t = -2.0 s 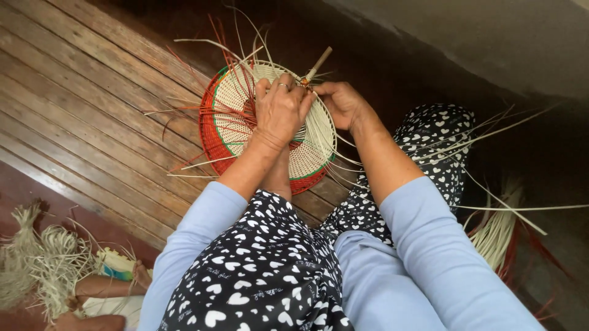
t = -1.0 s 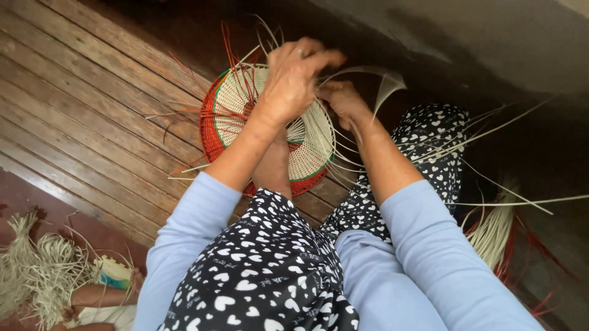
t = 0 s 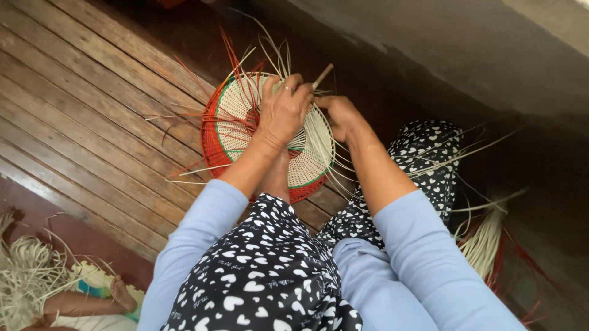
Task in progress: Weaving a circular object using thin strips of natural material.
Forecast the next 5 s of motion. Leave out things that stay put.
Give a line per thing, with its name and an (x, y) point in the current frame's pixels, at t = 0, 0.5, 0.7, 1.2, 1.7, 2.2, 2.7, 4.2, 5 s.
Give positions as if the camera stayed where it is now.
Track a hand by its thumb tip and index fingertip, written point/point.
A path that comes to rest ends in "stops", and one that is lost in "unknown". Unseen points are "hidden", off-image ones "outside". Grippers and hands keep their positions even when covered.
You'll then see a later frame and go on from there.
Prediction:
bunch of long cream weaving strips: (335, 164) (333, 164) (333, 166) (337, 164) (335, 164) (334, 159) (334, 162) (328, 159) (326, 149)
left hand: (314, 94)/(310, 90) (317, 106)/(308, 107) (314, 105)/(307, 109) (357, 88)/(383, 76) (309, 98)/(315, 97) (306, 82)/(322, 70) (316, 108)/(306, 98) (325, 72)/(342, 55) (314, 91)/(316, 81)

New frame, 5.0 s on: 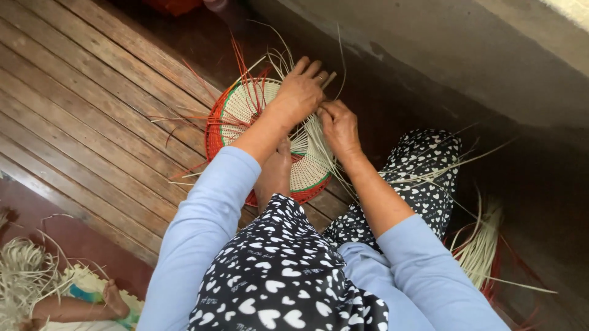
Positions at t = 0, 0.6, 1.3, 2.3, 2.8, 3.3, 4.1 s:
bunch of long cream weaving strips: (329, 158) (327, 169) (333, 175) (324, 157) (324, 154) (317, 150) (320, 140)
left hand: (320, 101)/(322, 91) (320, 123)/(308, 118) (317, 118)/(311, 118) (297, 125)/(291, 128) (297, 132)/(288, 134) (299, 133)/(289, 138) (297, 131)/(292, 137)
right hand: (321, 111)/(317, 107) (317, 107)/(313, 111) (318, 115)/(318, 111) (315, 119)/(316, 110) (328, 110)/(330, 104) (322, 120)/(323, 112) (315, 113)/(316, 111)

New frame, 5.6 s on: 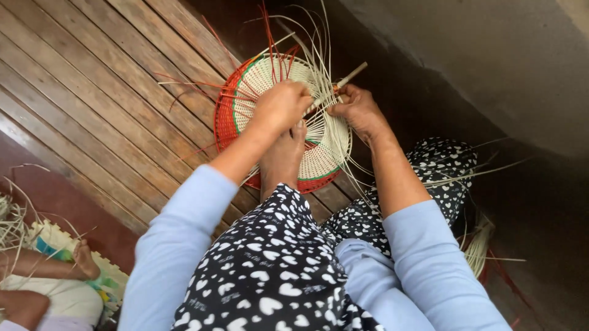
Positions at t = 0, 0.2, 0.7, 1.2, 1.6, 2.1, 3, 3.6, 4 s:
bunch of long cream weaving strips: (335, 131) (336, 128) (337, 131) (336, 131) (338, 143) (332, 52) (364, 68) (330, 68) (332, 60)
left hand: (309, 102)/(301, 102) (328, 90)/(319, 95) (321, 109)/(322, 104) (320, 108)/(319, 103) (321, 109)/(322, 103) (322, 111)/(321, 107) (323, 111)/(322, 92) (322, 107)/(320, 101) (322, 108)/(321, 101)
right hand: (325, 112)/(331, 96) (330, 111)/(332, 92) (349, 100)/(349, 90) (351, 120)/(354, 110) (338, 136)/(322, 114) (341, 86)/(341, 79) (334, 115)/(336, 117) (328, 105)/(332, 104) (328, 104)/(328, 103)

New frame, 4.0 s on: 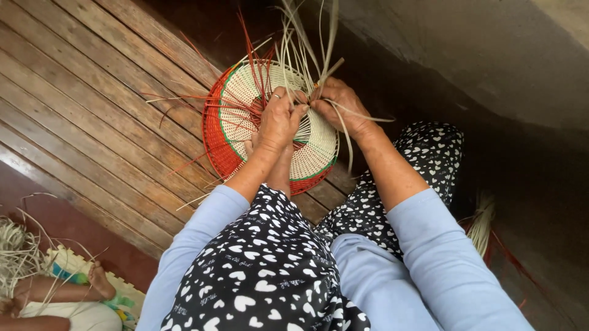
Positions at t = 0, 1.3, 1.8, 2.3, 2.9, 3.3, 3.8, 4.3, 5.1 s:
bunch of long cream weaving strips: (308, 60) (306, 55) (296, 47) (300, 54) (307, 59) (302, 59) (303, 61) (298, 56) (305, 56)
left hand: (306, 108)/(304, 102) (303, 104)/(300, 103) (301, 107)/(298, 105) (305, 105)/(302, 105) (311, 112)/(306, 95) (305, 105)/(303, 102) (306, 103)/(306, 98) (307, 102)/(307, 96) (305, 110)/(308, 90)
right hand: (310, 104)/(311, 103) (323, 86)/(322, 82) (305, 92)/(302, 86) (311, 94)/(310, 89) (318, 82)/(317, 82) (309, 103)/(312, 98) (310, 107)/(315, 105) (309, 108)/(313, 104) (306, 90)/(309, 86)

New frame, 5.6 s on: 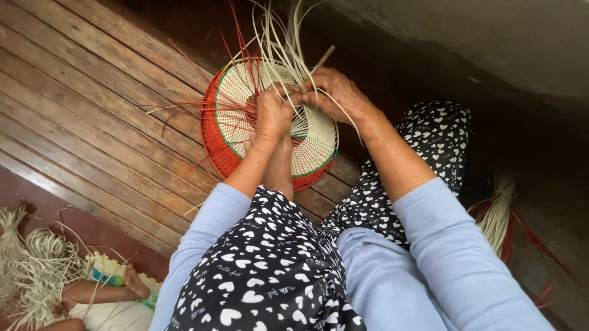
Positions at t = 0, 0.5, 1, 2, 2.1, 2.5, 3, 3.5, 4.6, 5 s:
bunch of long cream weaving strips: (288, 55) (295, 53) (280, 53) (280, 49) (277, 51) (283, 48) (278, 49) (293, 40) (291, 45) (282, 51)
left hand: (304, 97)/(299, 92) (308, 103)/(300, 92) (298, 91)/(294, 87) (302, 96)/(296, 86) (302, 100)/(297, 91) (300, 86)/(299, 72) (297, 100)/(294, 97) (307, 96)/(295, 96) (308, 94)/(302, 90) (303, 92)/(301, 92)
right hand: (301, 101)/(303, 96) (307, 90)/(308, 89) (324, 83)/(321, 82) (309, 75)/(305, 75) (306, 71)/(310, 79) (308, 73)/(311, 80) (305, 93)/(307, 93) (298, 83)/(305, 81) (310, 87)/(310, 88) (321, 81)/(318, 80)

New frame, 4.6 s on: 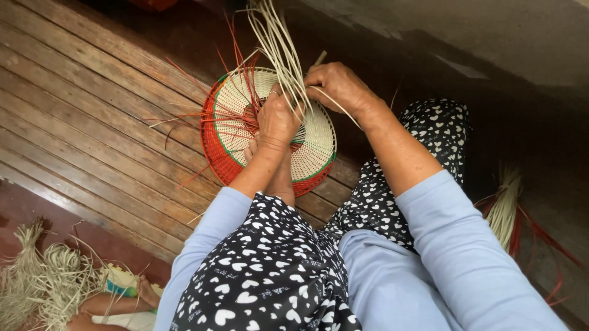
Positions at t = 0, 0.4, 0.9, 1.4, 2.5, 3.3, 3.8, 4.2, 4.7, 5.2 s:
bunch of long cream weaving strips: (283, 55) (275, 61) (273, 64) (270, 66) (271, 62) (289, 60) (285, 61) (286, 63) (287, 61) (279, 66)
left hand: (304, 100)/(298, 97) (299, 99)/(297, 100) (301, 100)/(298, 97) (297, 100)/(298, 98) (292, 94)/(293, 90) (303, 108)/(294, 99) (301, 105)/(299, 97) stops
right hand: (305, 94)/(305, 95) (315, 87)/(312, 86) (308, 101)/(300, 96) (310, 84)/(308, 84) (307, 103)/(308, 102) (310, 94)/(307, 92) (310, 94)/(306, 93) (310, 89)/(310, 91) (311, 92)/(309, 91) (303, 89)/(305, 86)

